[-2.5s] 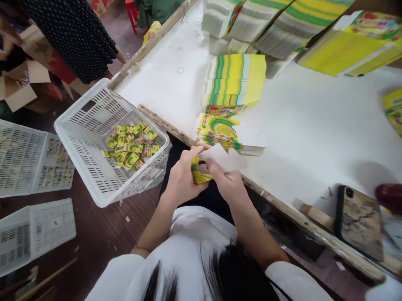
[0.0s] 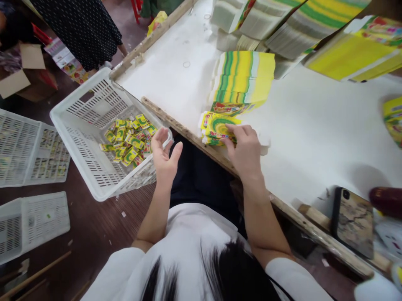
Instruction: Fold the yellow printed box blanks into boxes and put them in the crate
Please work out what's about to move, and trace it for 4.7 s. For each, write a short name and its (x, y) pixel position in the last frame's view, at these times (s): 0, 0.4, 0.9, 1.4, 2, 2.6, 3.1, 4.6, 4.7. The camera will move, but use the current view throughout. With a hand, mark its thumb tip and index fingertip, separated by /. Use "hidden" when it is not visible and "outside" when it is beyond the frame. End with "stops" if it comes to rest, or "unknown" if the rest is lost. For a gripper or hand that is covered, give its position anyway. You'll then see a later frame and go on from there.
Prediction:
yellow printed box blank: (222, 125) (224, 127) (225, 129) (179, 159) (182, 162) (180, 159) (179, 159) stops
left hand: (181, 145)/(162, 130) (192, 147)/(183, 135) (206, 155)/(199, 141) (161, 156)/(181, 147) (171, 164)/(185, 153) (168, 156)/(187, 151) (167, 155)/(181, 150) (171, 151)/(181, 148) (171, 150)/(181, 148)
right hand: (223, 138)/(224, 126) (225, 136)/(231, 129) (230, 142)/(238, 134) (194, 166)/(197, 162) (191, 168)/(199, 162) (192, 170)/(199, 157) (188, 171)/(193, 159) (188, 170)/(189, 161) (188, 170)/(189, 161)

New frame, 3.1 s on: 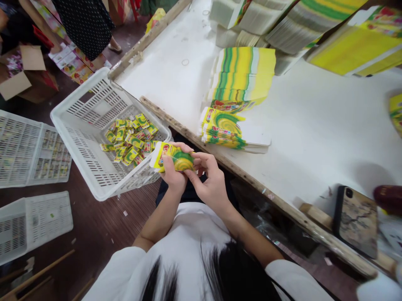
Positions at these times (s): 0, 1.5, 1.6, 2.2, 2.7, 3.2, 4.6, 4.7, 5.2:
left hand: (164, 154)/(179, 149) (169, 149)/(179, 147) (169, 149)/(179, 147) (169, 149)/(179, 147) (170, 152)/(179, 148) (152, 155)/(175, 147) (142, 164)/(177, 147) (145, 162)/(177, 146) (146, 162)/(177, 146)
right hand: (187, 170)/(191, 158) (186, 168)/(187, 160) (186, 168)/(187, 159) (186, 169)/(187, 159) (186, 169)/(188, 161) (183, 173)/(181, 161) stops

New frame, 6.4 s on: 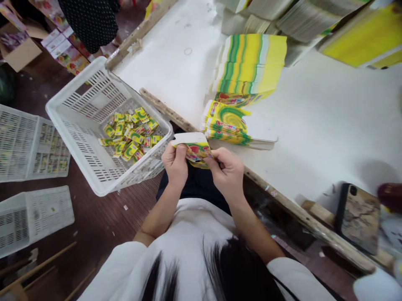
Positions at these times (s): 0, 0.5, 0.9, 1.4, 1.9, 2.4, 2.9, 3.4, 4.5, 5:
yellow printed box blank: (193, 150) (207, 158) (216, 151) (226, 149) (221, 154) (209, 164) (211, 159) (210, 159) (212, 157) (212, 157)
right hand: (206, 155)/(201, 157) (212, 169)/(197, 170) (225, 165)/(242, 134) (243, 154)/(215, 139) (222, 157)/(210, 139) (212, 166)/(204, 145) (212, 166)/(200, 156) (209, 167)/(199, 157) (213, 164)/(199, 158) (216, 163)/(201, 157)

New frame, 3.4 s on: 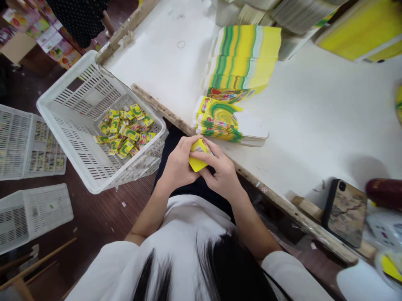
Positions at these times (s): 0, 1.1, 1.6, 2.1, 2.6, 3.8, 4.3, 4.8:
yellow printed box blank: (199, 156) (200, 155) (201, 154) (202, 154) (201, 155) (198, 144) (196, 149) hidden
left hand: (200, 165)/(204, 140) (204, 161)/(202, 134) (202, 159)/(201, 142) (202, 160)/(202, 142) (202, 159)/(203, 143) (196, 150)/(177, 128) (187, 147)/(181, 140) (131, 137)/(114, 126)
right hand: (198, 165)/(187, 155) (202, 162)/(187, 156) (204, 161)/(189, 155) (204, 161)/(190, 156) (204, 161)/(190, 156) (207, 158)/(201, 146) (205, 160)/(202, 142) (227, 123)/(231, 113)

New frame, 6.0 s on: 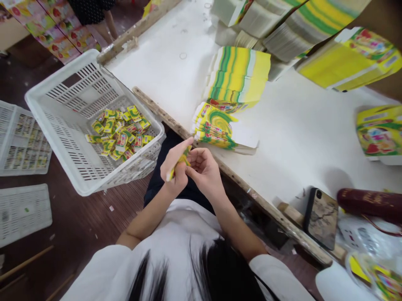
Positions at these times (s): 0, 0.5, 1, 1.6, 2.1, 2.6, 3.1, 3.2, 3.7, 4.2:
yellow printed box blank: (180, 162) (181, 151) (195, 154) (199, 165) (190, 157) (176, 149) hidden hidden hidden hidden
yellow printed box blank: (218, 122) (218, 122) (218, 122) (218, 122) (218, 122) (218, 122) (217, 118) (215, 125) (169, 148) (181, 169)
left hand: (179, 156)/(187, 147) (171, 153)/(174, 142) (191, 172)/(186, 147) (194, 177)/(198, 154) (189, 168)/(186, 151) (175, 159)/(163, 139) (182, 158)/(175, 142) (193, 165)/(185, 143) (164, 157)/(173, 145) (186, 183)/(163, 130)
right hand: (178, 169)/(191, 156) (185, 164)/(186, 154) (199, 165)/(206, 146) (202, 160)/(193, 137) (197, 165)/(190, 151) (196, 160)/(200, 138) (226, 135)/(231, 125) (216, 140)/(227, 133) (176, 170)/(183, 156) (199, 162)/(191, 163)

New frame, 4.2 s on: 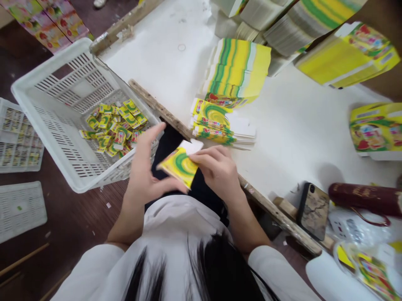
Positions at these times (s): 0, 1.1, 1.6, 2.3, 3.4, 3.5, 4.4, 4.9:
yellow printed box blank: (181, 165) (192, 154) (195, 159) (181, 159) (186, 157) (187, 157) (193, 157) (192, 156)
left hand: (186, 179)/(162, 125) (196, 169)/(184, 142) (192, 171)/(192, 151) (197, 170)/(177, 140) (191, 169)/(185, 139) (191, 170)/(187, 140) (191, 166)/(192, 140) (192, 168)/(192, 140)
right hand: (198, 158)/(190, 159) (195, 153)/(181, 142) (197, 153)/(186, 136) (187, 164)/(177, 161) (187, 167)/(182, 164) (187, 168)/(182, 164) (189, 165)/(191, 152) (187, 167)/(187, 148)

